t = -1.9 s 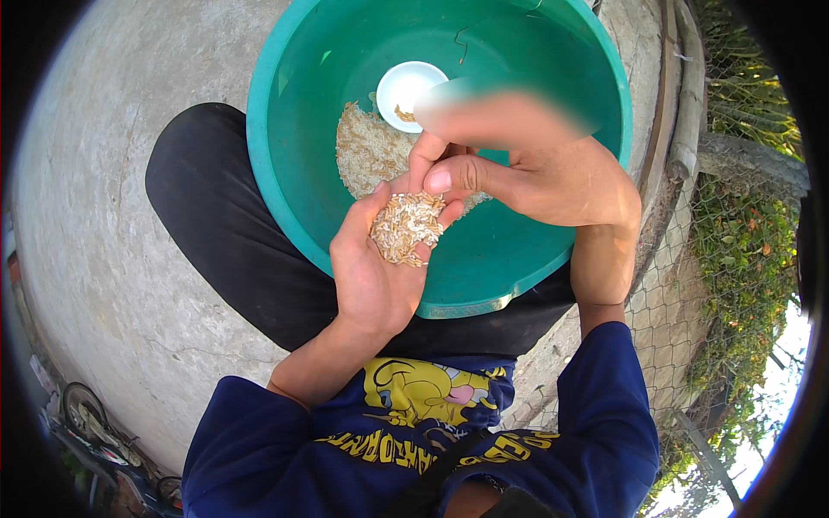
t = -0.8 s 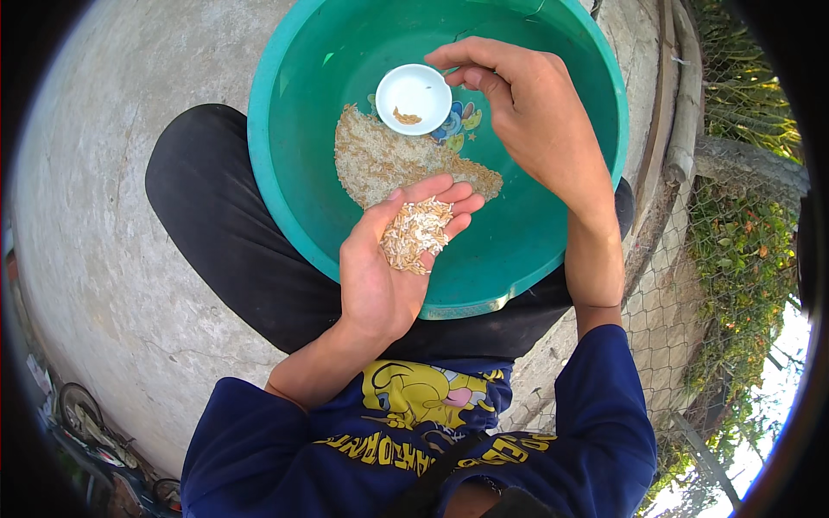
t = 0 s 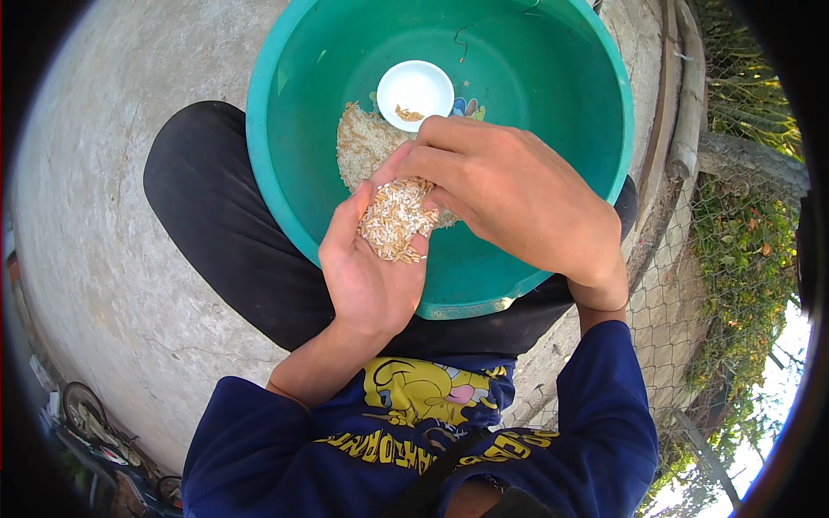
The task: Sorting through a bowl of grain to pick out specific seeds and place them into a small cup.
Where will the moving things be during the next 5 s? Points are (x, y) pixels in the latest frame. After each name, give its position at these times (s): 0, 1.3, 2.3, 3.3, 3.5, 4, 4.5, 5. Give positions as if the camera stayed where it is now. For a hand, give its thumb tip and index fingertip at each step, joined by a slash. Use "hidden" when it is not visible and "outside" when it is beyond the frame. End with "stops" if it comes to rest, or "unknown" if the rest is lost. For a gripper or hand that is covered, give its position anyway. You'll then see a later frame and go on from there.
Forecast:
left hand: (351, 187)/(407, 149) (366, 184)/(424, 148) (370, 187)/(430, 153) (361, 182)/(419, 149) (361, 186)/(419, 151) (366, 188)/(418, 155) (366, 186)/(426, 154) (359, 189)/(425, 151)
right hand: (440, 197)/(412, 174) (454, 98)/(445, 92) (464, 63)/(457, 55) (492, 191)/(483, 171) (469, 204)/(457, 184) (452, 191)/(449, 182) (468, 171)/(450, 161) (454, 174)/(442, 170)

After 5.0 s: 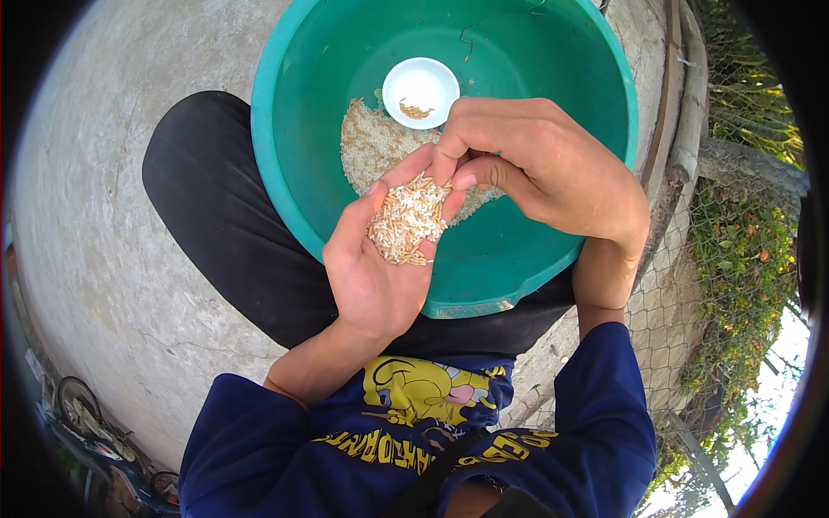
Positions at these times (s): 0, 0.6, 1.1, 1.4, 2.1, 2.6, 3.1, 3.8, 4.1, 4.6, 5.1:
handful of white and brown rice grains: (408, 220) (409, 220) (412, 222) (413, 222) (400, 228) (391, 227) (382, 221) (405, 218) (405, 218) (419, 227) (424, 230)
brown unhusked rice seed: hidden hidden hidden hidden hidden hidden hidden (444, 145) (480, 57) (468, 54) hidden
left hand: (365, 185)/(432, 148) (369, 181)/(428, 148) (384, 183)/(438, 151) (384, 185)/(438, 152) (344, 186)/(406, 157) (347, 176)/(432, 139) (346, 180)/(429, 142) (343, 176)/(428, 147) (343, 178)/(428, 149) (359, 179)/(445, 158) (366, 182)/(451, 162)
right hand: (462, 172)/(451, 168) (467, 172)/(452, 165) (477, 84)/(460, 73) (480, 66)/(465, 54) (434, 205)/(410, 188) (438, 265)/(414, 251) (444, 252)/(421, 247) (473, 145)/(461, 131) (487, 71)/(487, 54) (480, 61)/(477, 42) (501, 52)/(491, 36)

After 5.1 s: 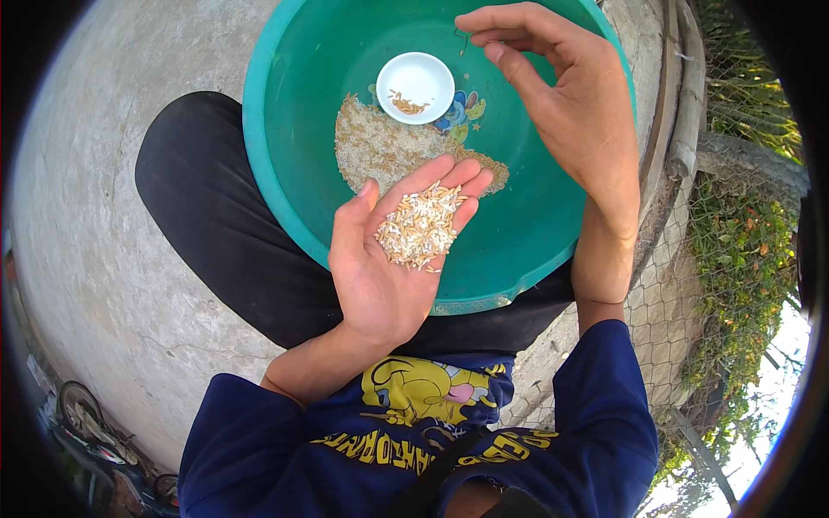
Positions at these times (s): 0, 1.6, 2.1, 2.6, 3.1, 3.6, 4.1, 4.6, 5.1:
handful of white and brown rice grains: (420, 227) (401, 233) (407, 218) (407, 222) (410, 223) (409, 223) (409, 223) (396, 217) (392, 220)
left hand: (359, 179)/(446, 157) (343, 181)/(422, 161) (343, 180)/(433, 148) (339, 183)/(437, 148) (355, 178)/(437, 151) (354, 180)/(435, 153) (354, 177)/(436, 151) (332, 182)/(415, 141) (333, 179)/(412, 143)
right hand: (495, 43)/(484, 27) (433, 216)/(404, 213) (447, 158)/(433, 143) (440, 150)/(424, 132) (467, 48)/(443, 44) (469, 61)/(446, 45) (468, 57)/(448, 36) (444, 194)/(409, 174) (447, 200)/(414, 188)

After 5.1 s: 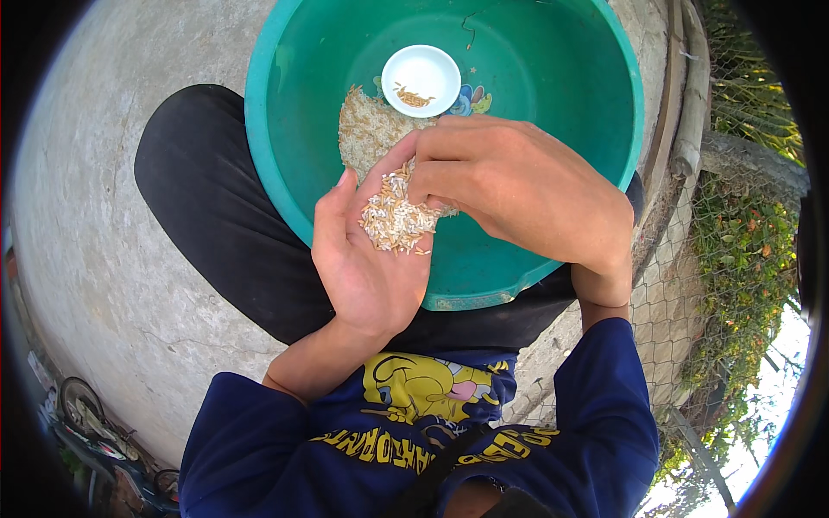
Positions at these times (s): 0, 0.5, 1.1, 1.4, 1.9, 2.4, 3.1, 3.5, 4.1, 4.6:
handful of white and brown rice grains: (398, 214) (401, 214) (403, 210) (408, 211) (411, 214) (415, 217) (403, 212) (410, 217) (417, 220) (410, 217)
brown unhusked rice seed: hidden hidden (435, 149) (439, 85) hidden hidden hidden hidden hidden hidden
right hand: (454, 194)/(420, 181) (447, 183)/(428, 172) (449, 135)/(435, 137) (452, 82)/(440, 75) (481, 45)/(463, 16) (490, 46)/outside (459, 128)/(424, 108) (444, 187)/(428, 166) (449, 178)/(441, 165) (452, 173)/(440, 161)

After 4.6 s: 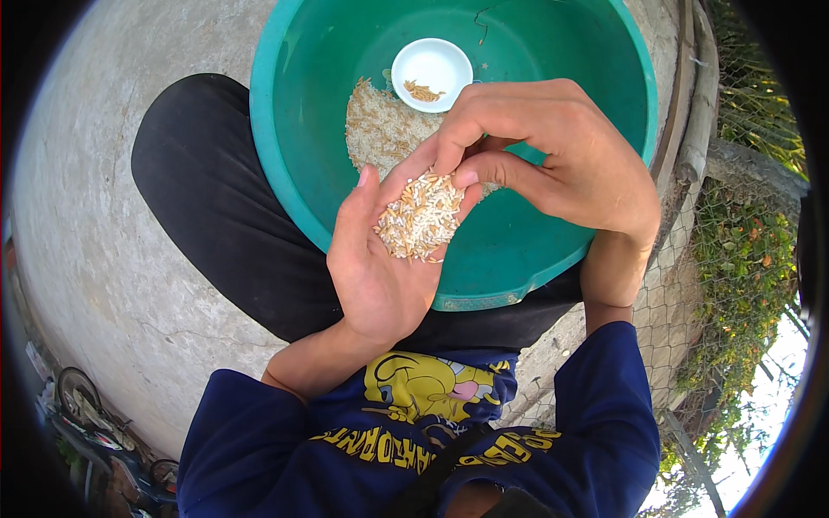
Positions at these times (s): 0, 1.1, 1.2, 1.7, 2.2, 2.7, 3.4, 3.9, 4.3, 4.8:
handful of white and brown rice grains: (420, 218) (440, 222) (445, 224) (445, 224) (429, 214) (432, 226) (430, 227) (417, 208) stops
left hand: (353, 166)/(446, 136) (410, 176)/(471, 152) (417, 178)/(477, 154) (413, 177)/(477, 156) (371, 170)/(455, 146) (363, 170)/(456, 154) (361, 171)/(464, 156) (349, 172)/(437, 130) (347, 165)/(430, 123) (355, 164)/(433, 131)
right hand: (466, 175)/(455, 162) (494, 45)/(501, 37) (497, 45)/(501, 37) (508, 46)/(511, 37) (489, 160)/(467, 134) (465, 203)/(441, 187) (454, 200)/(444, 184) (477, 180)/(473, 168) (479, 120)/(470, 98) (491, 38)/(494, 28)

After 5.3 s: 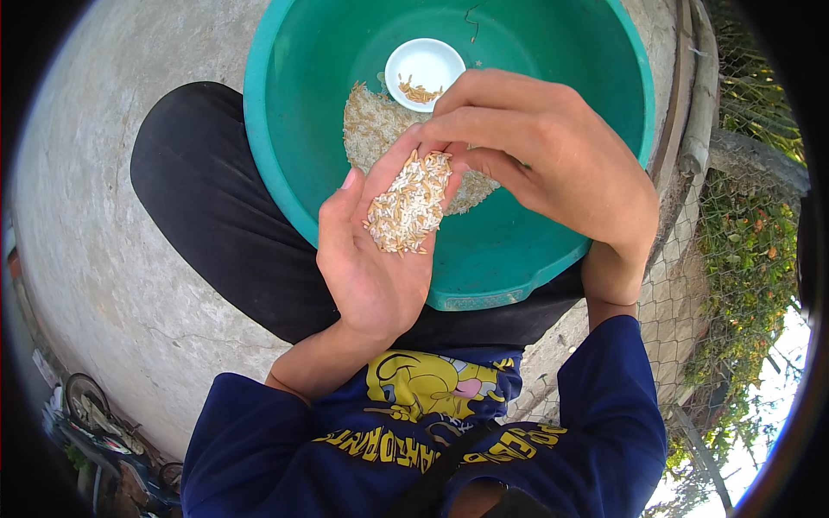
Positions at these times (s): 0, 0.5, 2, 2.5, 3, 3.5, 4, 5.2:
handful of white and brown rice grains: (408, 205) (410, 206) (405, 204) (409, 206) (426, 214) (427, 214) (425, 213) (407, 233)
left hand: (338, 168)/(420, 126) (341, 175)/(422, 127) (344, 175)/(417, 127) (354, 173)/(425, 129) (383, 170)/(452, 143) (379, 169)/(453, 145) (377, 169)/(447, 142) (358, 165)/(439, 136)
right hand: (467, 158)/(435, 132) (479, 166)/(454, 142) (463, 148)/(461, 139) (464, 115)/(462, 111) (486, 51)/(484, 40) (482, 53)/(468, 36) (477, 63)/(463, 43) (437, 221)/(413, 207)

